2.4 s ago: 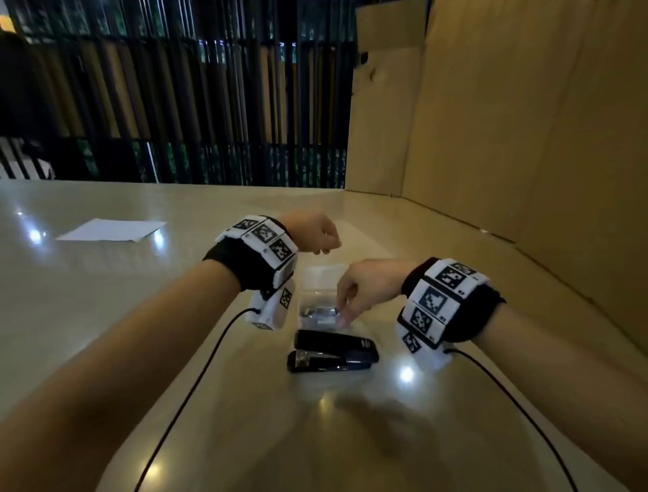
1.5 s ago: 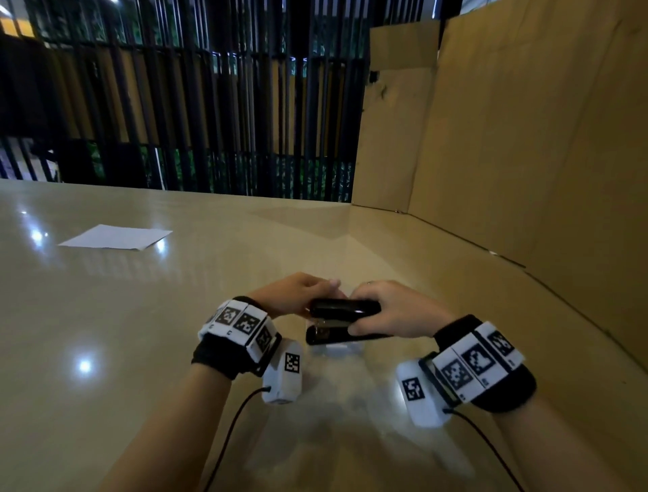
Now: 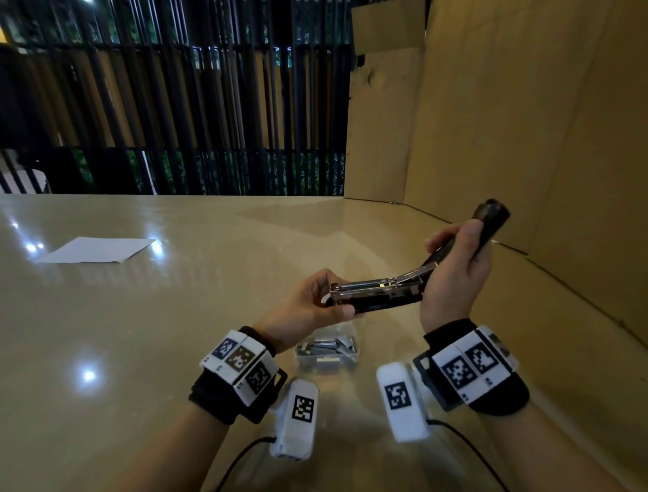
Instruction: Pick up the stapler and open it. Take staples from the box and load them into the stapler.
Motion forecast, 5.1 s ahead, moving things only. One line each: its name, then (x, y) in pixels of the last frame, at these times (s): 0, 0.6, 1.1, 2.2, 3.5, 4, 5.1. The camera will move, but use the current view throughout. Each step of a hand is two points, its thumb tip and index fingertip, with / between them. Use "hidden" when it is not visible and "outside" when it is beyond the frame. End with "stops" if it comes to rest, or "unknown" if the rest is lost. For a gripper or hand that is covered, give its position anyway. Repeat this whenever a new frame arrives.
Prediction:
black stapler: (410, 281) (415, 285) (396, 277) (392, 277) (425, 270) (427, 265) (428, 265)
left hand: (357, 310)/(342, 297) (362, 321)/(365, 283) (340, 295)/(356, 272) (329, 290)/(329, 276) (322, 337)/(321, 331) (314, 331)/(323, 331) (315, 307)/(313, 297)
right hand: (475, 218)/(447, 230) (490, 245)/(449, 250) (425, 229)/(409, 249) (379, 265)/(372, 267) (410, 253)/(414, 256) (411, 248)/(416, 252) (411, 248)/(414, 250)

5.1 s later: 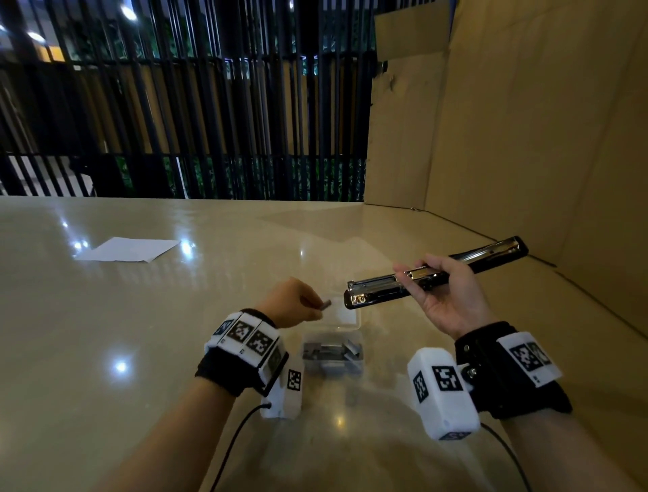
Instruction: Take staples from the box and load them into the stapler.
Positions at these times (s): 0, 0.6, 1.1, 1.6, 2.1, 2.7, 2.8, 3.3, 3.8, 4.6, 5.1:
black stapler: (435, 275) (418, 284) (419, 282) (422, 281) (421, 281) (421, 279) (422, 279) (433, 274) (438, 273) (433, 274) (438, 269)
silver staple strip: (325, 305) (364, 291) (365, 290) (367, 290) (365, 287) (369, 289) (371, 288) (380, 283) (386, 280) (383, 281) (385, 275)
left hand: (323, 312)/(322, 303) (362, 299)/(362, 290) (363, 293)/(366, 284) (365, 292)/(367, 283) (361, 292)/(364, 286) (357, 298)/(361, 272) (366, 308)/(375, 277) (362, 286)/(359, 264) (321, 338)/(325, 334) (322, 344)/(305, 339) (322, 343)/(315, 336)
right hand: (420, 257)/(422, 260) (401, 269)/(402, 270) (400, 267)/(402, 268) (403, 265)/(404, 267) (402, 265)/(404, 266) (405, 263)/(406, 265) (405, 261)/(406, 264) (415, 257)/(415, 259) (423, 255)/(424, 258) (417, 255)/(417, 259) (422, 250)/(424, 253)

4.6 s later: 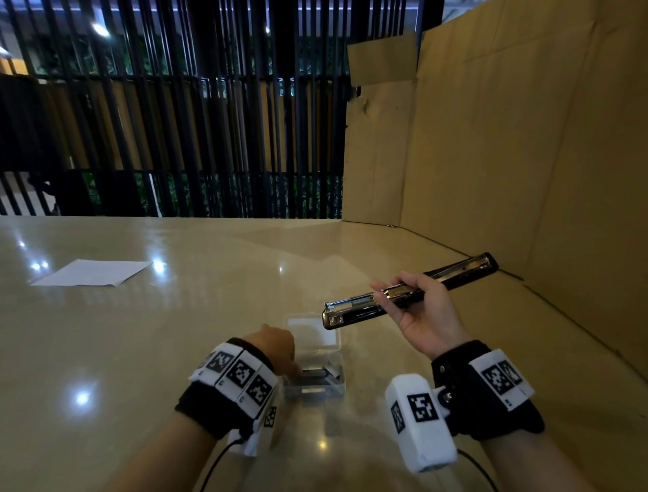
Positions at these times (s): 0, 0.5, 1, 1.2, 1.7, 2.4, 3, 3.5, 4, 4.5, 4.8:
black stapler: (410, 293) (415, 288) (409, 291) (409, 291) (412, 291) (403, 297) (402, 297) (400, 299) (400, 297) (398, 296) (393, 298)
silver staple strip: hidden hidden (298, 371) (304, 358) (307, 346) (339, 296) (350, 303) (348, 302) (350, 304) (345, 302) (340, 305)
left hand: (302, 367)/(285, 362) (302, 366)/(295, 360) (304, 363)/(297, 366) (307, 364)/(299, 363) (310, 346)/(313, 341) (340, 295)/(340, 286) (350, 296)/(348, 285) (347, 297)/(348, 286) (351, 301)/(351, 288) (339, 286)/(338, 274) (328, 297)/(335, 302)
right hand: (394, 274)/(394, 278) (398, 270)/(401, 272) (393, 272)/(395, 275) (393, 273)/(395, 276) (396, 272)/(398, 275) (389, 279)/(387, 283) (389, 277)/(383, 286) stops

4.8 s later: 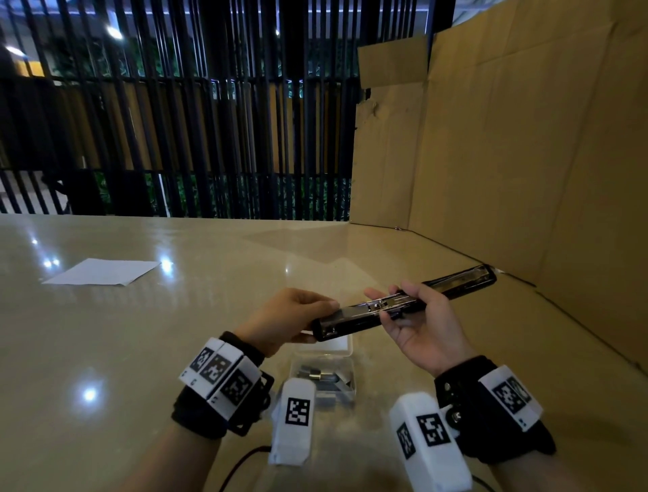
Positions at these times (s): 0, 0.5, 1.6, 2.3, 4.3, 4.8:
black stapler: (405, 304) (400, 308) (408, 303) (426, 299) (432, 293) (427, 297)
silver staple strip: (350, 310) (350, 314) (332, 296) (313, 319) hidden hidden
left hand: (338, 302)/(345, 307) (343, 307)/(351, 318) (336, 286)/(329, 305) (309, 303)/(302, 311) (305, 383)/(294, 361) (298, 313)/(307, 307)
right hand: (396, 283)/(392, 291) (393, 287)/(388, 295) (396, 286)/(392, 292) (412, 283)/(411, 288) (419, 275)/(418, 282) (413, 279)/(412, 285)

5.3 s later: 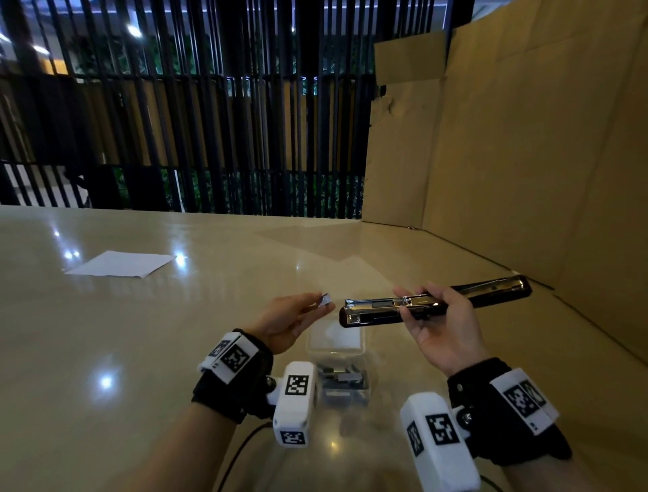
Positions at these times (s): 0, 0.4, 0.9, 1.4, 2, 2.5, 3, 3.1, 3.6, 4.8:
black stapler: (433, 303) (432, 303) (426, 304) (428, 303) (429, 302) (428, 303) (417, 305) (413, 306) (410, 308) (405, 306)
silver staple strip: (325, 300) (342, 288) (359, 301) (362, 299) (364, 302) (368, 304) (359, 309) stops
left hand: (319, 293)/(327, 297) (342, 292)/(333, 286) (366, 311)/(372, 291) (370, 304)/(372, 286) (369, 308)/(373, 288) (373, 311)/(378, 284) (352, 305)/(351, 297) (351, 308)/(351, 302) (350, 309)/(358, 312) (346, 310)/(356, 307)
right hand: (420, 285)/(419, 292) (417, 286)/(415, 291) (413, 286)/(410, 292) (415, 285)/(413, 290) (415, 283)/(412, 288) (414, 283)/(412, 288) (405, 285)/(403, 290) (403, 287)/(399, 292) (399, 288)/(398, 294) (399, 283)/(388, 290)

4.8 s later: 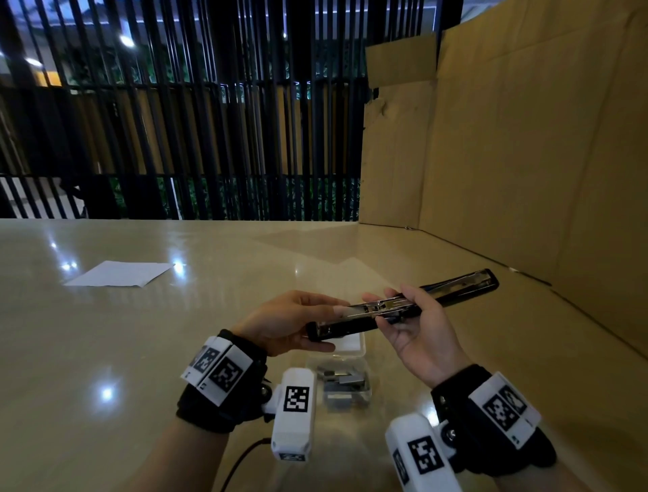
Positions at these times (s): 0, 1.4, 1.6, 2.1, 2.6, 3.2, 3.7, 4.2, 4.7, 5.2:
black stapler: (403, 306) (402, 311) (401, 313) (402, 316) (401, 322) (408, 318) (417, 307) (420, 308) (420, 309) (448, 306)
silver staple strip: (354, 310) (357, 321) (358, 323) (365, 328) (372, 340) (374, 334) (363, 317) (358, 311) (363, 308) (325, 334)
left hand: (344, 312)/(355, 309) (351, 318)/(359, 322) (354, 319)/(358, 326) (359, 327)/(367, 338) (370, 342)/(376, 352) (373, 338)/(376, 339) (358, 306)/(348, 318) (348, 298)/(348, 314) (353, 296)/(355, 308) (326, 321)/(321, 329)
right hand: (396, 284)/(385, 291) (396, 290)/(390, 304) (394, 293)/(390, 307) (396, 294)/(395, 306) (392, 300)/(390, 313) (401, 296)/(397, 308) (403, 290)/(394, 300) (407, 289)/(397, 296) (410, 289)/(397, 293) (434, 288)/(426, 294)

